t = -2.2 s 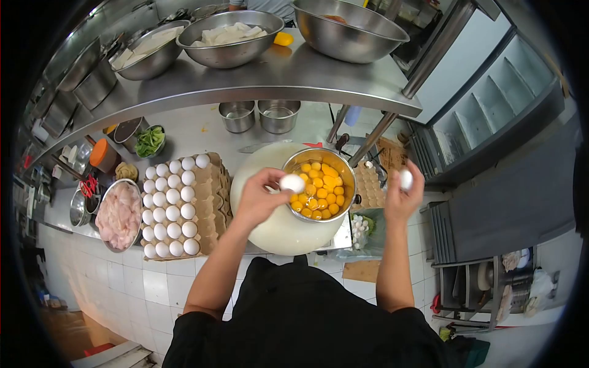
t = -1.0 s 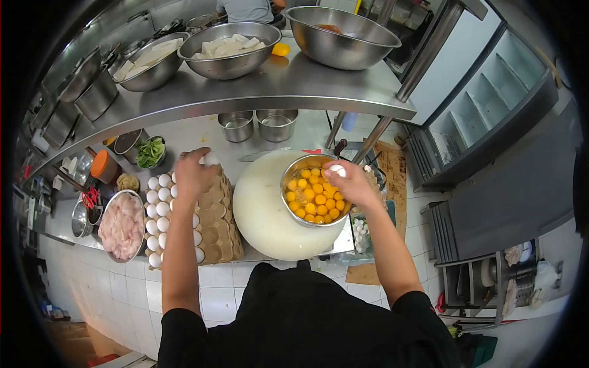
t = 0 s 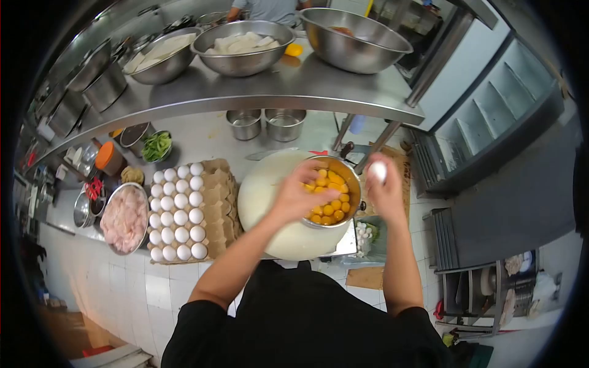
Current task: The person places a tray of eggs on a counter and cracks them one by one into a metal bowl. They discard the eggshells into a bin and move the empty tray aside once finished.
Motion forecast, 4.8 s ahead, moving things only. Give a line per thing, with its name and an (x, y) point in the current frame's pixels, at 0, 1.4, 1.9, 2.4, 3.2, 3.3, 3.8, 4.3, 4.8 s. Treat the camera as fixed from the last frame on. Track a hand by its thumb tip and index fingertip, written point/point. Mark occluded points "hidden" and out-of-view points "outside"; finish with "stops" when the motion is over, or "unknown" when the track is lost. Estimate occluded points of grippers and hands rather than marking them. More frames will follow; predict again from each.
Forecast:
white egg: (377, 172) (395, 200) hidden hidden hidden hidden hidden hidden hidden
white egg: (196, 169) (324, 188) (401, 153) (357, 171) (387, 216) hidden hidden hidden hidden
white egg: (196, 183) (196, 183) (196, 183) (197, 173) (324, 197) (334, 203) (387, 151) (342, 172) (342, 157)
white egg: (196, 199) (196, 199) (196, 199) (196, 199) (196, 199) (196, 199) (199, 192) (202, 185) (289, 185)
left hand: (334, 192)/(320, 164) (315, 182)/(317, 181) (253, 167)/(236, 150) (201, 170)/(190, 168) (321, 194)/(319, 186) (333, 201)/(331, 193) (213, 189)/(198, 176) (205, 183)/(195, 177) (290, 184)/(283, 176)
right hand: (368, 172)/(372, 156) (393, 200)/(406, 185) (405, 142)/(401, 136) (350, 169)/(349, 160) (393, 212)/(409, 201) (387, 211)/(406, 194) (394, 142)/(393, 140) (331, 169)/(334, 168) (325, 161)/(341, 134)

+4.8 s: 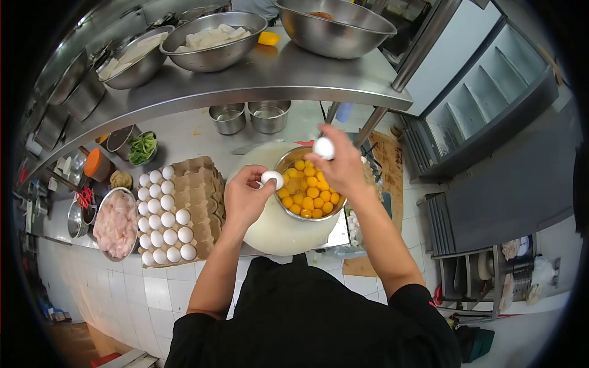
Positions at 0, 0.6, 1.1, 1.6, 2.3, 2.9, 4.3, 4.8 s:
white egg: (271, 180) (334, 210) (380, 147) (306, 162) hidden hidden hidden hidden
white egg: (183, 217) (183, 217) (183, 216) (213, 197) (316, 208) (369, 156) hidden hidden
white egg: (185, 235) (185, 235) (185, 235) (185, 235) (185, 235) (184, 234) (381, 142) (332, 162)
left hand: (272, 179)/(265, 170) (331, 200)/(321, 181) (187, 218)/(173, 210) (216, 198)/(205, 192) (321, 216)/(312, 190) (189, 232)/(178, 230) (223, 235)/(212, 206) (184, 256)/(179, 242)
right hand: (307, 153)/(322, 124) (325, 212)/(321, 187) (386, 138)/(380, 133) (298, 166)/(308, 151) (317, 216)/(317, 185) (375, 147)/(370, 140) (386, 133)/(385, 130) (323, 161)/(323, 159)

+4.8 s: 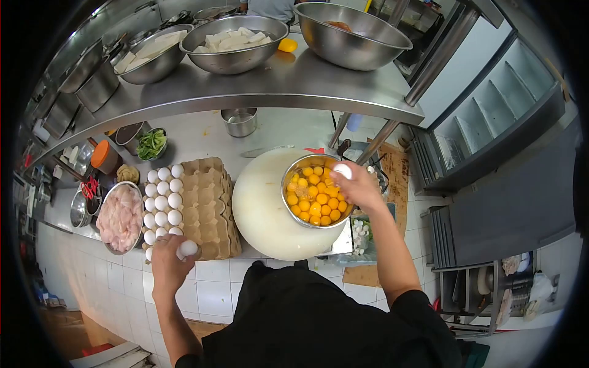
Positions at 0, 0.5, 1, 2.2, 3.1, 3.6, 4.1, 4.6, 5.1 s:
white egg: (342, 172) (411, 194) hidden hidden hidden hidden hidden hidden hidden
white egg: (188, 248) (287, 218) (379, 167) (412, 187) hidden hidden hidden hidden hidden
white egg: (177, 171) (177, 171) (177, 171) (302, 184) (387, 162) (315, 174) (383, 209) hidden hidden
white egg: (176, 185) (176, 185) (176, 185) (176, 185) (175, 183) (174, 177) (281, 193) (385, 157) (369, 168)
left hand: (189, 255)/(185, 241) (288, 222)/(283, 205) (302, 193)/(283, 165) (299, 178)/(294, 169) (176, 181)/(166, 184) (178, 176)/(168, 178) (271, 190)/(271, 185) (260, 184)/(243, 169) (177, 195)/(167, 195)
right hand: (333, 170)/(333, 168) (397, 187)/(414, 177) (377, 161)/(376, 150) (400, 179)/(415, 170) (393, 154)/(388, 148) (305, 177)/(316, 168) (383, 212)/(394, 196) (383, 150)/(383, 142) (378, 160)/(372, 153)

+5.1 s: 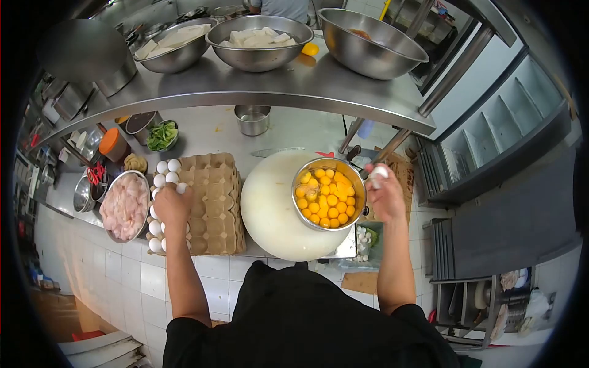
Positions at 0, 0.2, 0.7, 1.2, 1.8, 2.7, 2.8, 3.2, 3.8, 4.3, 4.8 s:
white egg: (379, 174) (339, 177) (420, 197) hidden hidden hidden hidden hidden hidden hidden hidden
white egg: (181, 188) (209, 180) (320, 208) (341, 219) (387, 162) (418, 194) (399, 212) hidden hidden hidden hidden
white egg: (182, 210) (182, 210) (182, 210) (182, 210) (184, 208) (312, 201) (326, 205) (381, 179) (375, 176) (339, 170) hidden
white egg: (174, 166) (174, 166) (174, 166) (174, 166) (174, 166) (174, 166) (174, 166) (174, 166) (215, 162) (265, 160) (351, 209)
left hand: (187, 188)/(176, 187) (211, 180)/(199, 176) (318, 208)/(317, 200) (342, 220)/(337, 210) (191, 206)/(176, 199) (315, 201)/(309, 186) (328, 205)/(323, 188) (337, 196)/(322, 164) (178, 159)/(169, 156) (269, 161)/(264, 150) (353, 210)/(347, 183)
right hand: (388, 167)/(383, 160) (331, 173)/(331, 171) (408, 188)/(424, 181) (393, 221)/(405, 203) (390, 148)/(386, 146) (405, 185)/(422, 177) (402, 209)/(415, 198) (374, 178)/(377, 165) (367, 172)/(365, 165) (328, 169)/(342, 155) (363, 215)/(375, 188)

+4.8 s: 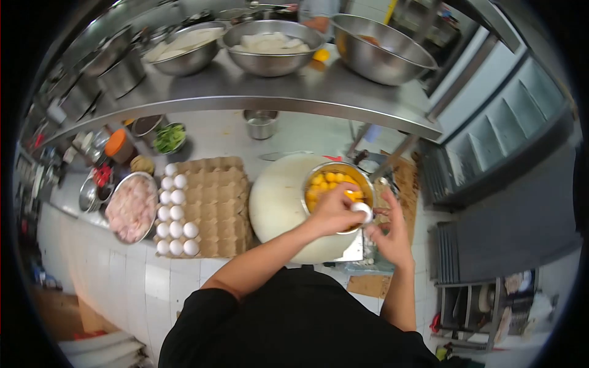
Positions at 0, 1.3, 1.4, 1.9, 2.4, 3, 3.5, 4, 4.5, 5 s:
white egg: (361, 213) (405, 190) (419, 203) hidden hidden hidden hidden hidden hidden hidden
white egg: (171, 170) (301, 180) (327, 197) (405, 173) (397, 179) (421, 186) hidden hidden hidden hidden
white egg: (180, 181) (180, 181) (180, 181) (180, 181) (182, 179) (288, 182) (360, 209) (406, 174) (335, 187) (389, 237)
white egg: (178, 196) (178, 196) (178, 196) (178, 196) (178, 196) (178, 196) (178, 196) (180, 195) (241, 181) (347, 218)
left hand: (363, 214)/(356, 187) (300, 177)/(294, 164) (327, 194)/(321, 177) (326, 198)/(311, 171) (187, 178)/(177, 180) (288, 180)/(284, 170) (353, 218)/(342, 188) (183, 195)/(172, 189) (241, 181)/(230, 174) (346, 217)/(343, 205)
right hand: (372, 219)/(385, 193) (391, 184)/(407, 171) (411, 201)/(427, 190) (398, 171)/(403, 158) (406, 169)/(400, 163) (401, 179)/(414, 168) (358, 211)/(356, 191) (412, 165)/(409, 158) (325, 189)/(335, 179) (389, 218)/(399, 198)

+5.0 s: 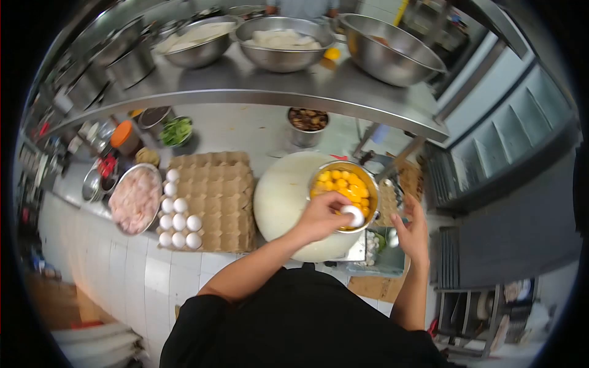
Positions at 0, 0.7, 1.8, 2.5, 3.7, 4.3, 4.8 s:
white egg: (352, 216) (410, 172) hidden hidden hidden hidden hidden
white egg: (172, 176) (175, 172) (354, 214) (417, 165) (350, 179) (341, 172) hidden
white egg: (170, 190) (170, 190) (170, 190) (171, 187) (302, 194) (304, 202) (334, 218)
left hand: (351, 216)/(348, 203) (179, 173)/(171, 166) (356, 215)/(347, 195) (177, 186)/(165, 182) (303, 199)/(295, 187) (306, 205)/(298, 193) (331, 219)/(327, 207)
right hand: (393, 218)/(404, 199) (412, 164)/(410, 157) (400, 215)/(419, 195) (425, 155)/(418, 150) (336, 182)/(343, 173) (331, 177)/(340, 161) (398, 225)/(408, 208)

